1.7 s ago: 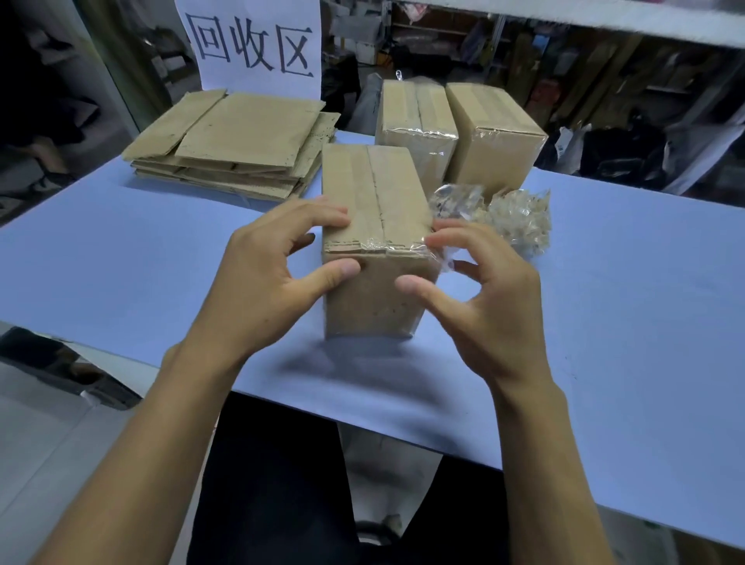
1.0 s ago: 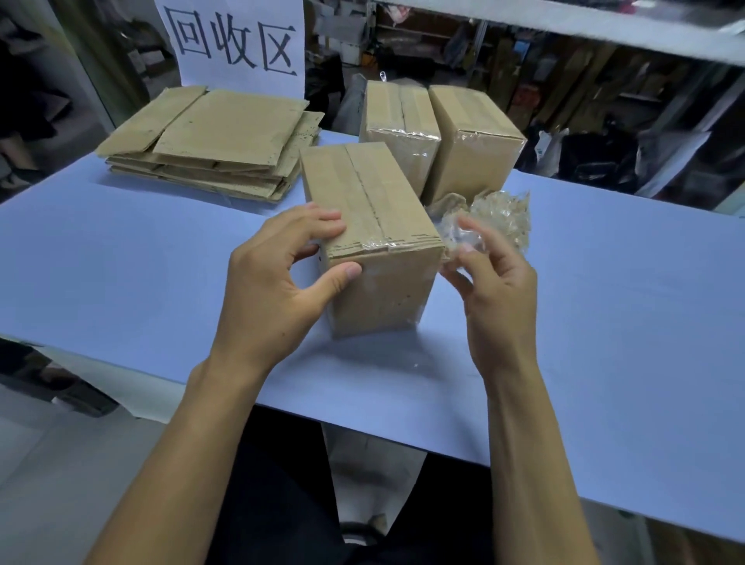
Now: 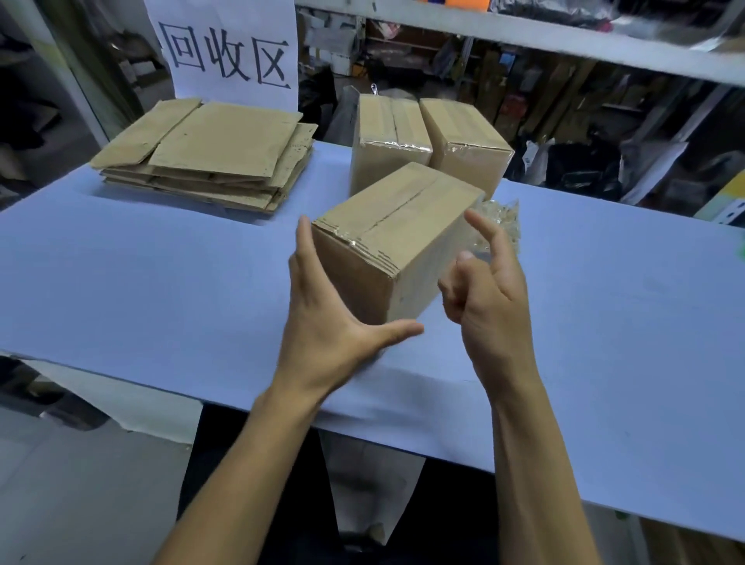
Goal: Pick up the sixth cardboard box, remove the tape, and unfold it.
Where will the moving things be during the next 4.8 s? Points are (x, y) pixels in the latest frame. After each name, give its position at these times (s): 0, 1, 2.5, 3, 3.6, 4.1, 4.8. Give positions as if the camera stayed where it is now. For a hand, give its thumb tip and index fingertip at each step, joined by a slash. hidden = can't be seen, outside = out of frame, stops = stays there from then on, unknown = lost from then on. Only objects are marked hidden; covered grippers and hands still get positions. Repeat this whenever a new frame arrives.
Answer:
brown cardboard box: (393, 242) (365, 260) (380, 246) (391, 247) (369, 239) (346, 270) (324, 255)
clear tape strip: (463, 259) (418, 260) (425, 248) (434, 257) (421, 237) (348, 229) (378, 197)
left hand: (421, 325)/(306, 218) (337, 325)/(388, 190) (349, 306)/(392, 165) (370, 306)/(402, 170) (313, 302)/(306, 165) (352, 290)/(336, 219) (333, 242)/(330, 213)
right hand: (462, 255)/(465, 212) (409, 256)/(409, 253) (406, 236)/(432, 258) (404, 255)/(424, 262) (430, 222)/(450, 233) (356, 229)/(344, 223) (354, 209)/(385, 194)

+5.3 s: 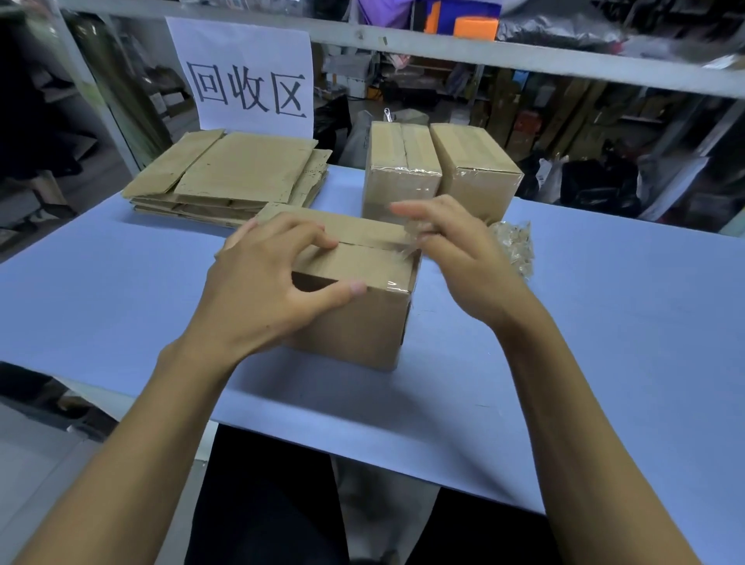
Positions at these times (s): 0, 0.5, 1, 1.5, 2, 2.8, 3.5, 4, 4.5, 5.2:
brown cardboard box: (338, 283) (340, 288) (334, 290) (355, 286) (369, 277) (380, 281) (379, 278) (346, 272) stops
crumpled tape wad: (510, 247) (510, 247) (510, 247) (510, 247) (510, 247) (482, 260) (489, 263) stops
clear tape strip: (413, 239) (428, 271) (426, 288) (442, 251) (472, 252) (481, 252) hidden hidden hidden hidden
left hand: (362, 278)/(336, 246) (387, 283)/(337, 243) (380, 286)/(339, 246) (388, 296)/(340, 249) (406, 304)/(397, 241) (388, 312)/(400, 246) (399, 293)/(379, 227) (311, 278)/(264, 225) (340, 312)/(363, 292) (383, 295)/(370, 267)
right hand: (422, 234)/(391, 207) (427, 270)/(386, 254) (381, 324)/(422, 296) (440, 235)/(439, 239) (488, 254)/(490, 239) (457, 293)/(468, 248) (393, 321)/(407, 257) (392, 319)/(408, 288) (403, 308)/(418, 317) (415, 303)/(427, 297)

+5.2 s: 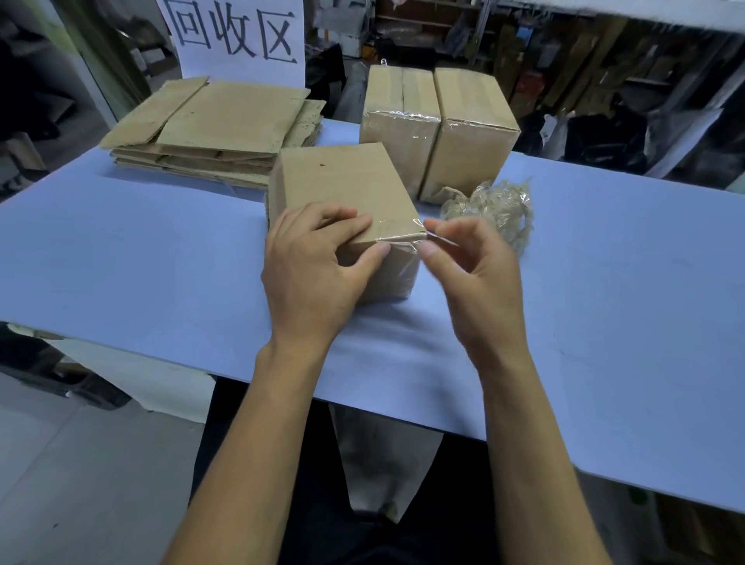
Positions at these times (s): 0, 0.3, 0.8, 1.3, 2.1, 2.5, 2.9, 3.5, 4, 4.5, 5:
brown cardboard box: (346, 219) (345, 218) (356, 218) (355, 217) (349, 211) (345, 207) (342, 211) (334, 203) (352, 197) (323, 188) (327, 207)
clear tape strip: (417, 238) (408, 239) (435, 251) (430, 256) (434, 247) (435, 243) (432, 254) (431, 211) (452, 177) (382, 151) (343, 205)
left hand: (384, 240)/(370, 212) (390, 238)/(372, 213) (382, 243)/(371, 213) (376, 237)/(363, 211) (359, 232)/(347, 212) (352, 226)/(339, 205) (362, 232)/(353, 219) (307, 197)/(296, 176) (295, 187)/(298, 130) (364, 245)/(335, 169) (348, 263)/(310, 211)
right hand: (417, 249)/(430, 242) (401, 243)/(408, 245) (409, 266)/(432, 243) (436, 255)/(440, 261) (415, 245)/(417, 266) (418, 240)/(421, 256) (405, 255)/(401, 258) (393, 224)/(411, 241) (451, 200)/(468, 214) (378, 169)/(391, 161) (325, 219)/(345, 202)

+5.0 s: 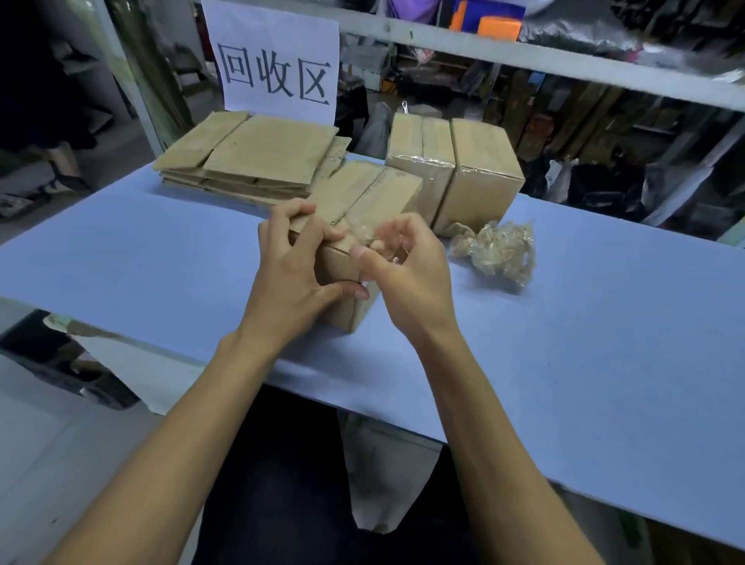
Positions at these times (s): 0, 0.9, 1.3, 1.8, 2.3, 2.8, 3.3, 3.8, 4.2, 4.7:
brown cardboard box: (355, 239) (364, 250) (350, 262) (356, 271) (348, 240) (344, 242) (347, 243) stops
clear tape strip: (370, 239) (376, 214) (434, 197) (437, 210) (403, 248) (407, 260) (406, 264) (382, 270) (393, 281) (387, 279)
left hand: (370, 288)/(340, 241) (366, 289)/(335, 246) (291, 275)/(292, 232) (373, 288)/(350, 223) (342, 260)/(375, 205) (350, 226)/(370, 203) (343, 212)/(365, 199) stops
right hand: (355, 250)/(372, 237) (377, 202)/(380, 215) (433, 185)/(448, 178) (421, 211)/(451, 209) (399, 262)/(379, 242) (370, 266)/(401, 265) (375, 263)/(398, 256) (342, 279)/(365, 267) (365, 282)/(384, 282) (384, 275)/(396, 290)

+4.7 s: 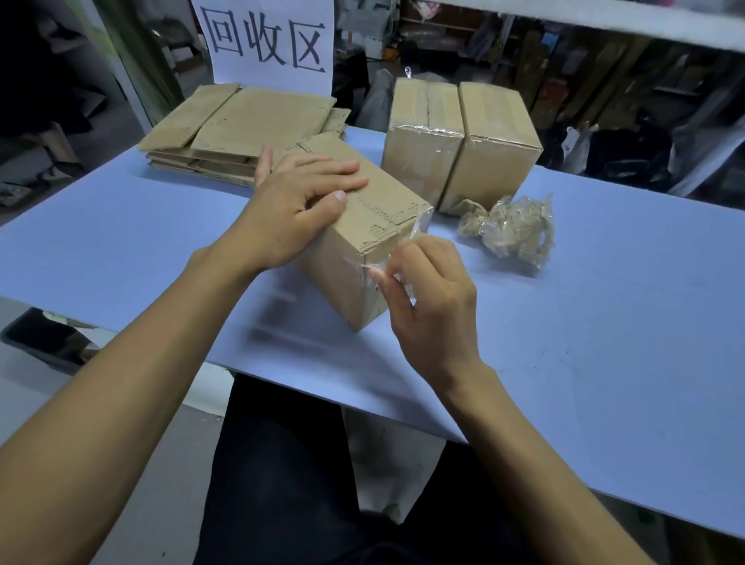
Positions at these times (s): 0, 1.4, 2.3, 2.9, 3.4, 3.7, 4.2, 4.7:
brown cardboard box: (349, 228) (362, 229) (366, 226) (371, 224) stops
crumpled tape wad: (511, 230) (511, 230) (511, 230) (534, 229) (499, 217) (509, 226) (506, 230) (510, 236)
clear tape strip: (390, 266) (434, 241) (459, 230) (546, 235) (509, 200) (536, 205) (525, 223) hidden
left hand: (339, 192)/(365, 176) (402, 247)/(373, 192) (400, 255)/(380, 204) (383, 247)/(387, 197) (394, 248)/(394, 195) (387, 247)/(388, 195) (392, 248)/(391, 196) (400, 256)/(390, 197)
right hand: (387, 261)/(401, 278) (422, 247)/(459, 246) (450, 233)/(456, 219) (585, 197)/(516, 224) (475, 234)/(490, 212) (520, 213)/(533, 210) (502, 245)/(527, 205) (508, 229)/(575, 186)

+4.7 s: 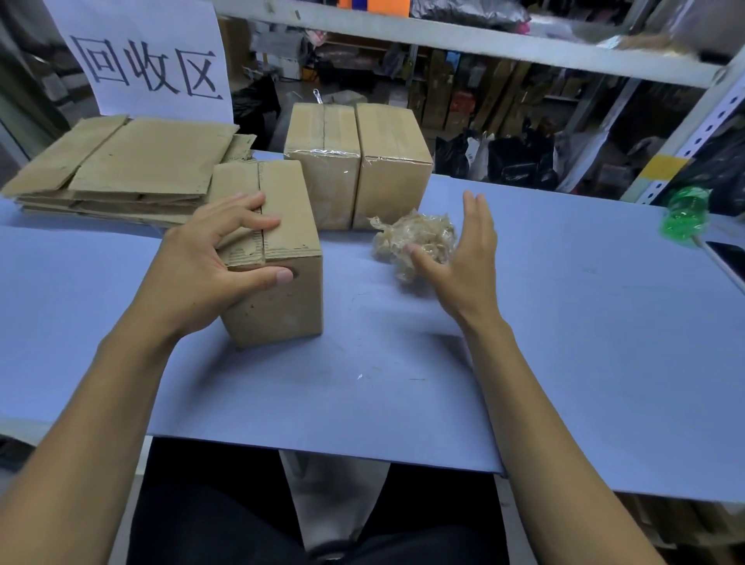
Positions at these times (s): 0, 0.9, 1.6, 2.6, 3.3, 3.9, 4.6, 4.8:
brown cardboard box: (268, 253) (223, 276) (246, 270) (199, 286) (59, 297) (121, 305) (216, 326) (220, 330)
left hand: (299, 285)/(283, 226) (150, 264)/(162, 306) (180, 297)/(75, 236) (160, 344)/(83, 276) (142, 344)/(8, 306) (52, 380)/outside (146, 326)/(108, 297) (161, 339)/(145, 317)
right hand: (410, 242)/(464, 196) (262, 283)/(291, 258) (268, 285)/(342, 217) (295, 300)/(283, 271) (211, 353)/(168, 334) (222, 325)/(205, 294) (276, 301)/(302, 295) (278, 314)/(309, 297)

